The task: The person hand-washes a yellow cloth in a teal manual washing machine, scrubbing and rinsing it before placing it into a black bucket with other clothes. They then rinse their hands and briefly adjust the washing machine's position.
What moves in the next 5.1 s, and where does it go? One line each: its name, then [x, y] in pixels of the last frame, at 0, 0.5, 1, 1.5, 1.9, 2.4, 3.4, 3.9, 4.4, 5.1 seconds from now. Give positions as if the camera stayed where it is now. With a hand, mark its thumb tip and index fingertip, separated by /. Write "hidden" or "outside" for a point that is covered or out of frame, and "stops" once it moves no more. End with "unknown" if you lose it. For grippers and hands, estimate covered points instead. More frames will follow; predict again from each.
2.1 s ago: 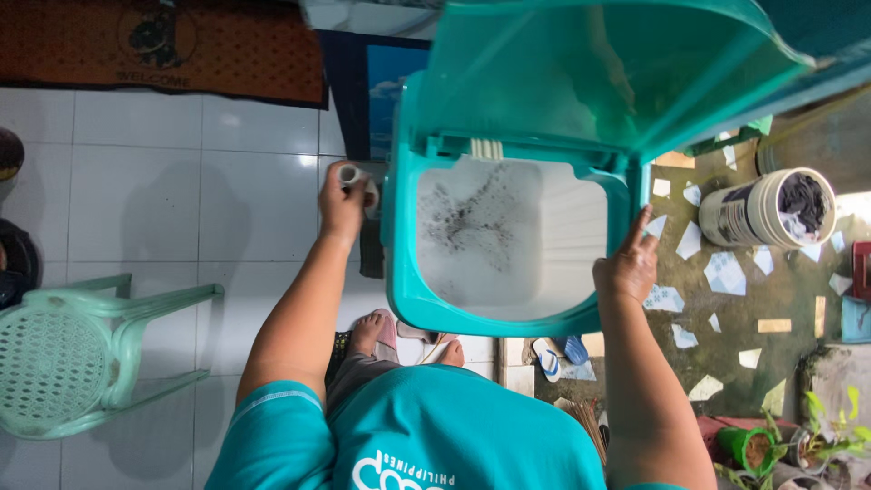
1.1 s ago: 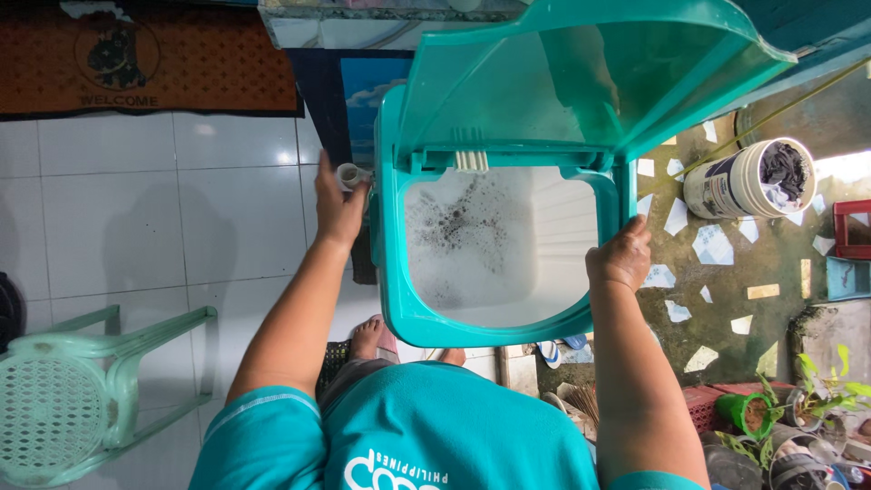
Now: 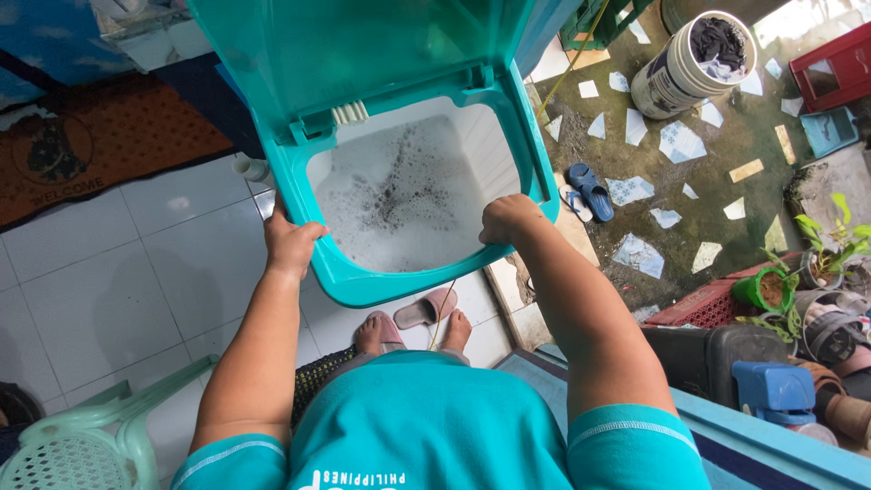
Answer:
teal washing machine: [406, 170] [413, 173] [421, 182] [423, 187] [420, 198] [424, 199] [419, 197] [423, 196] [420, 195] [421, 177]
left hand: [321, 226]/[301, 182] [324, 222]/[308, 175] [322, 222]/[311, 165] [321, 223]/[312, 167] [316, 218]/[308, 158] [315, 205]/[320, 147] [307, 210]/[305, 149] [308, 212]/[301, 146] [305, 188]/[309, 122] [320, 148]/[334, 82]
right hand: [489, 238]/[498, 235] [486, 252]/[497, 248] [479, 276]/[489, 273] [476, 283]/[486, 282] [463, 298]/[474, 298] [455, 307]/[468, 308] [442, 303]/[457, 308] [444, 308]/[459, 314] [421, 308]/[434, 320] [395, 285]/[408, 297]

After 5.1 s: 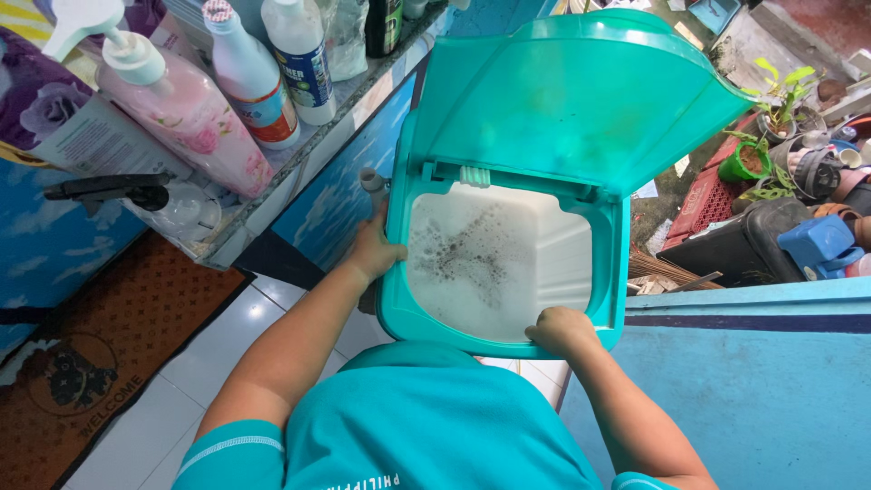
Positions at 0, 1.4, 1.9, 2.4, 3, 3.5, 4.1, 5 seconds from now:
teal washing machine: [504, 234] [484, 234] [487, 223] [490, 227] [485, 233] [474, 227] [482, 232] [479, 235]
left hand: [404, 256]/[384, 195] [392, 299]/[349, 295] [395, 292]/[360, 268] [377, 271]/[358, 247] [371, 264]/[356, 238] [362, 255]/[347, 235] [358, 270]/[348, 254] [356, 272]/[347, 252]
right hand: [532, 333]/[544, 336] [558, 283]/[565, 273] [571, 273]/[573, 272] [570, 285]/[574, 286] [558, 295]/[559, 296] [598, 245]/[633, 232] [609, 139]/[599, 130] [609, 149]/[598, 141]

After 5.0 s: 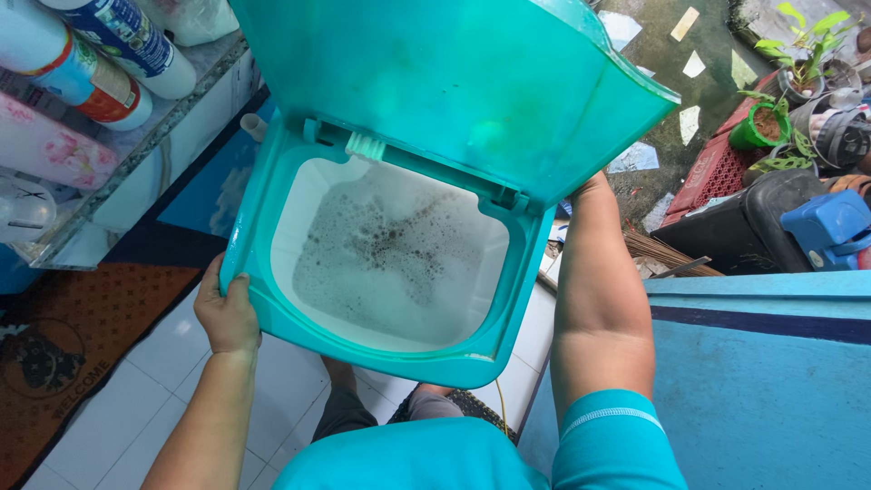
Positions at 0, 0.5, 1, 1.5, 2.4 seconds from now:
teal washing machine: [395, 225] [395, 230] [392, 231] [386, 229] [390, 207]
left hand: [243, 274]/[236, 250] [235, 269]/[229, 244] [234, 267]/[228, 238] [225, 258]/[230, 227] [243, 209]/[232, 209]
right hand: [556, 114]/[548, 103] [563, 131]/[557, 121] [574, 143]/[569, 135] [565, 166]/[561, 158] [513, 249]/[549, 204]

